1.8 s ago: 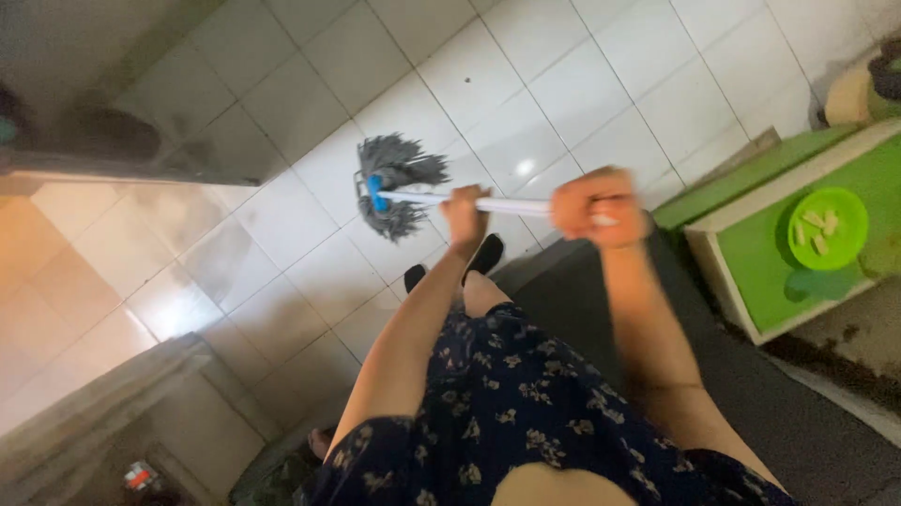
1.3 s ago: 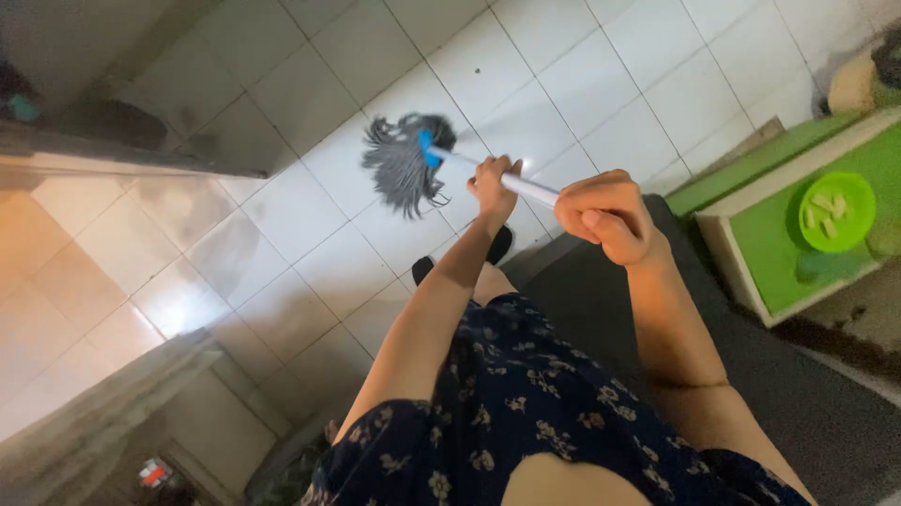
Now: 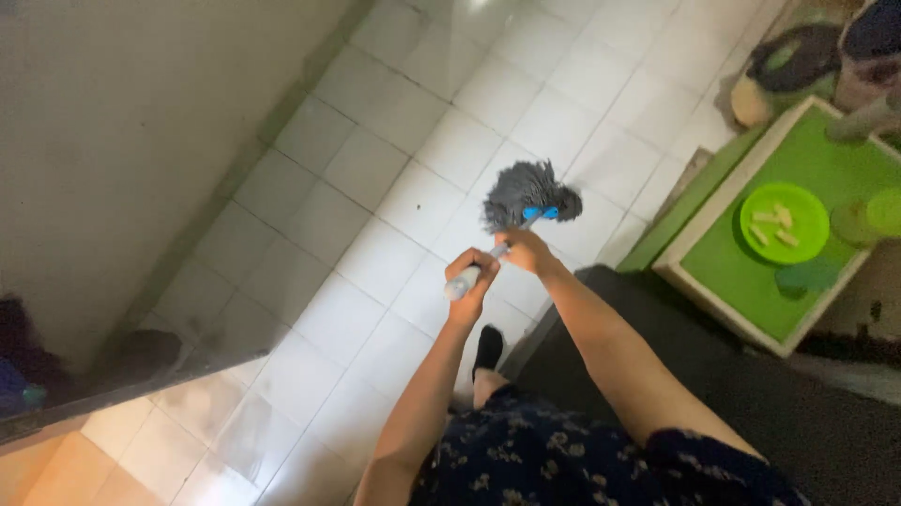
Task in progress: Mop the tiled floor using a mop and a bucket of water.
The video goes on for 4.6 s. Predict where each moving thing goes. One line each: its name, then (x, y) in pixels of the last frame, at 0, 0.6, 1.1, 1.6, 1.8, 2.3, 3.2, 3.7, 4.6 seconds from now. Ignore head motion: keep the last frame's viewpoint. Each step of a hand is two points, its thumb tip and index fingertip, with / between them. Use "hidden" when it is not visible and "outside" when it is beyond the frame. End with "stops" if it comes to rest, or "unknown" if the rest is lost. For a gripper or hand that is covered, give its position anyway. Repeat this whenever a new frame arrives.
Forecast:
gray string mop with a pale handle and blue connector: (528, 221) (525, 304) (412, 318) (284, 387) (284, 399) (271, 348) (170, 366) (103, 364) (249, 414)
left hand: (496, 265)/(486, 273) (463, 313)/(448, 324) (380, 364)/(373, 369) (318, 411)/(300, 430) (335, 410)/(324, 422) (329, 360)/(318, 369) (278, 323)/(280, 339) (240, 343)/(229, 350) (360, 365)/(360, 353)
right hand: (500, 255)/(499, 247) (479, 305)/(484, 298) (393, 326)/(401, 322) (330, 384)/(316, 381) (329, 397)/(317, 386) (321, 363)/(298, 343) (209, 419)/(226, 399) (205, 416)/(211, 410) (237, 498)/(259, 466)

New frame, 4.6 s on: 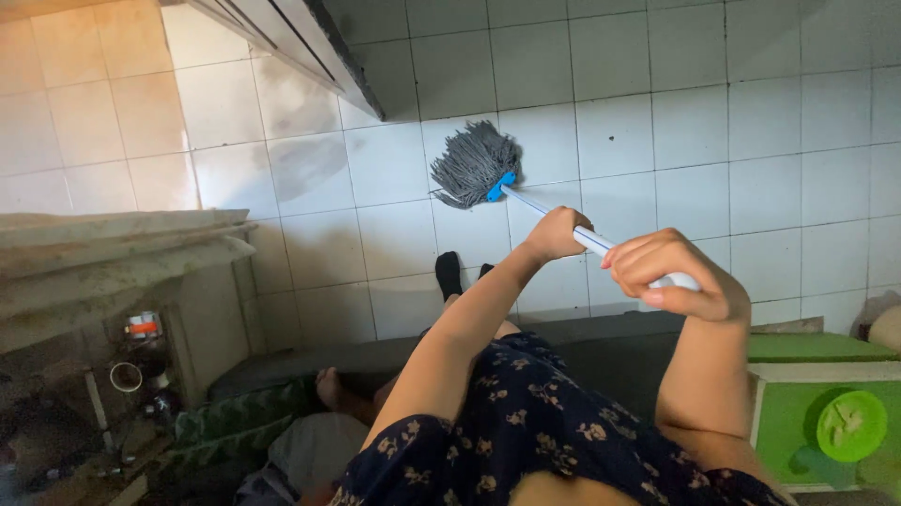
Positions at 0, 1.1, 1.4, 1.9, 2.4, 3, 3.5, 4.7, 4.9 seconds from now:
gray string mop with a pale handle and blue connector: (521, 200) (217, 135) (277, 147) (457, 161) (500, 221) (292, 198) (233, 196) (147, 147) (91, 113)
left hand: (585, 242)/(590, 232) (334, 197)/(332, 186) (409, 193)/(394, 184) (550, 200)/(528, 203) (564, 272)/(563, 263) (404, 231)/(406, 226) (357, 239)/(348, 219) (282, 199)/(281, 186) (244, 198)/(232, 169)
right hand: (658, 306)/(669, 293) (340, 238)/(346, 241) (408, 230)/(426, 241) (558, 262)/(571, 275) (600, 310)/(590, 302) (428, 279)/(424, 286) (325, 299)/(337, 301) (213, 251)/(234, 255) (174, 230)/(189, 232)

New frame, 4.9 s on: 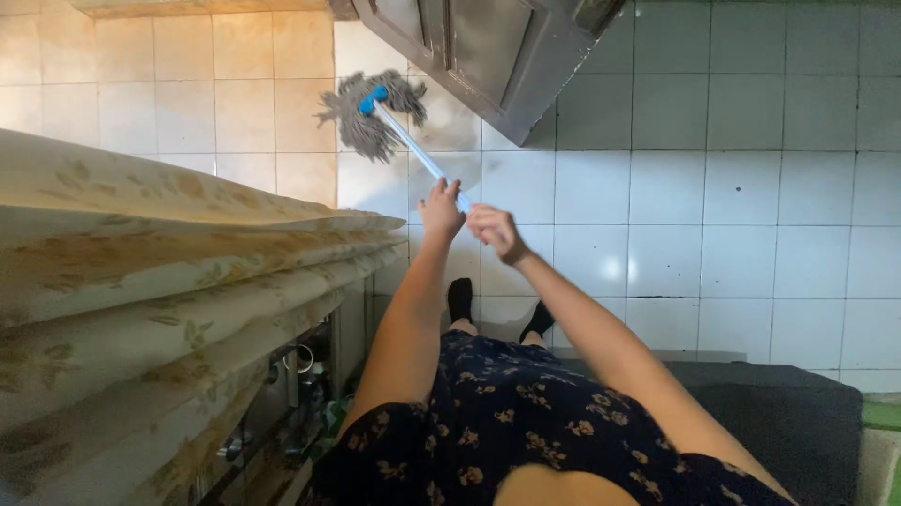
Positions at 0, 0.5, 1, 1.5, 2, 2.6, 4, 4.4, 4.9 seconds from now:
gray string mop with a pale handle and blue connector: (393, 124) (451, 161) (561, 231) (493, 228) (396, 190) (495, 219) (482, 191) (465, 178) (582, 240)
left hand: (460, 211)/(456, 184) (542, 210)/(528, 209) (605, 277)/(608, 262) (585, 262)/(575, 258) (477, 232)/(478, 227) (584, 248)/(584, 240) (566, 255)/(568, 250) (526, 245)/(528, 239) (647, 273)/(651, 262)
right hand: (483, 236)/(483, 239) (545, 253)/(546, 265) (628, 282)/(612, 306) (716, 260)/(677, 270) (559, 257)/(538, 265) (691, 263)/(670, 284) (645, 304)/(636, 311) (589, 313)/(587, 322) (777, 350)/(769, 359)

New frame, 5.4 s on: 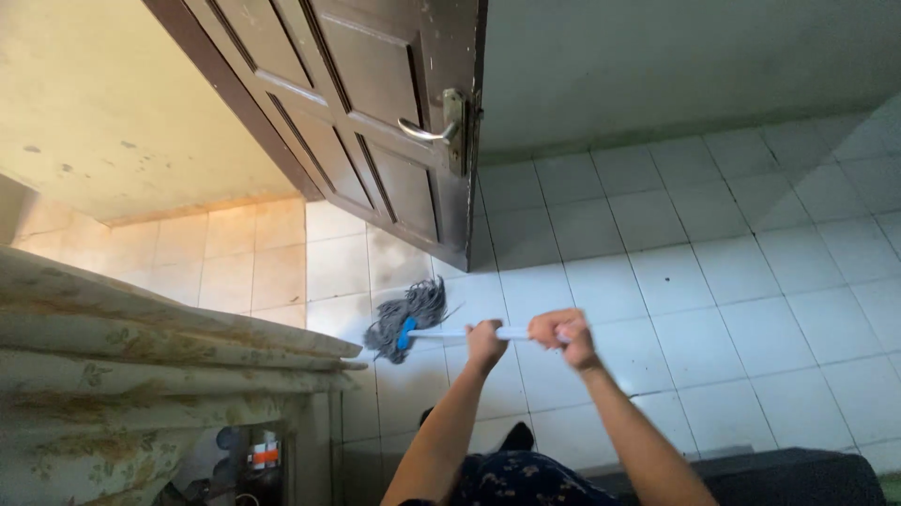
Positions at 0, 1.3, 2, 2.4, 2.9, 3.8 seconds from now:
gray string mop with a pale handle and blue connector: (429, 333) (432, 374) (538, 362) (637, 357) (500, 337) (419, 380)
left hand: (505, 336)/(502, 328) (509, 355)/(509, 352) (597, 376)/(592, 356) (684, 410)/(674, 406) (560, 385)/(564, 371) (495, 405)/(494, 393)
right hand: (563, 328)/(561, 344) (568, 334)/(567, 356) (665, 374)/(658, 396) (717, 430)/(726, 443) (654, 411)/(649, 428) (573, 409)/(578, 424)

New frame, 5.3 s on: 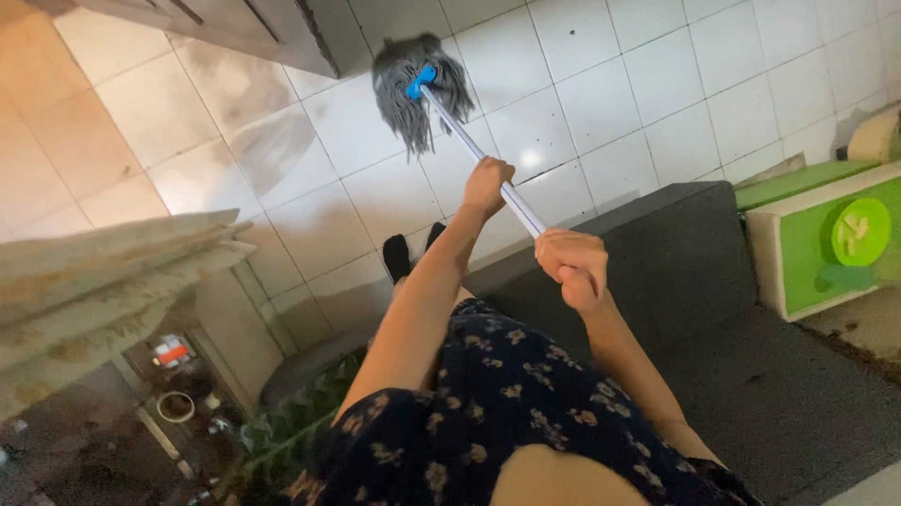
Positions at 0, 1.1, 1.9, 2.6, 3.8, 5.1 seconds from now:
gray string mop with a pale handle and blue connector: (443, 115) (399, 46) (401, 104) (418, 55) (551, 112) (626, 87)
left hand: (509, 184)/(506, 184) (464, 160)/(455, 139) (313, 174)/(320, 205) (368, 167)/(364, 180) (521, 180)/(516, 184) (560, 131)/(559, 136)
right hand: (566, 266)/(570, 274) (470, 200)/(473, 213) (342, 169)/(338, 149) (374, 136)/(373, 125) (469, 155)/(466, 145) (546, 123)/(546, 122)

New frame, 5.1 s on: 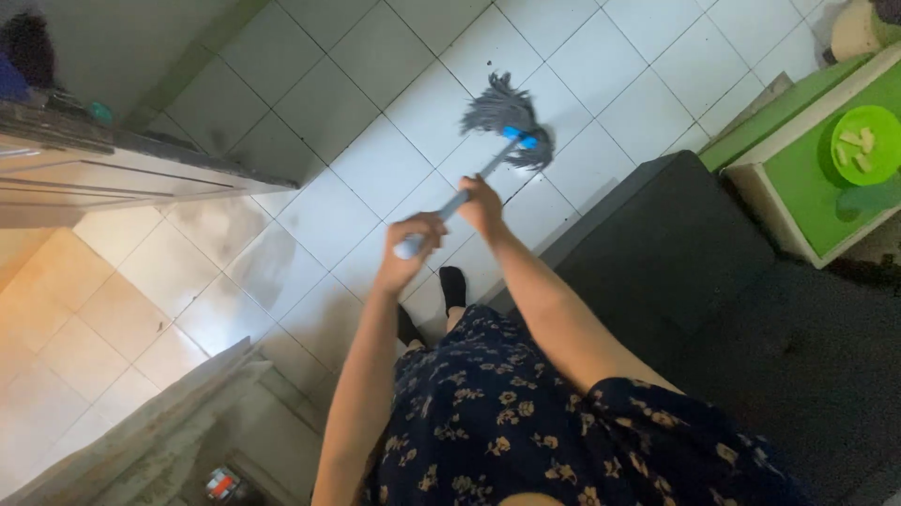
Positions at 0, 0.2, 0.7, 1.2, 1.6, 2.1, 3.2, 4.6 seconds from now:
gray string mop with a pale handle and blue connector: (503, 153) (551, 162) (447, 225) (279, 308) (235, 333) (276, 317) (193, 309) (259, 307)
left hand: (435, 238)/(434, 244) (501, 253)/(494, 257) (448, 280)/(441, 289) (370, 275)/(351, 291) (301, 274)/(294, 277) (337, 278)/(332, 280) (258, 261)/(259, 274) (279, 251)/(284, 262)
right hand: (462, 194)/(462, 194) (501, 207)/(508, 207) (422, 237)/(426, 244) (341, 278)/(317, 301) (231, 365)/(228, 359) (297, 381)/(307, 351) (296, 307)/(304, 292) (330, 256)/(341, 263)

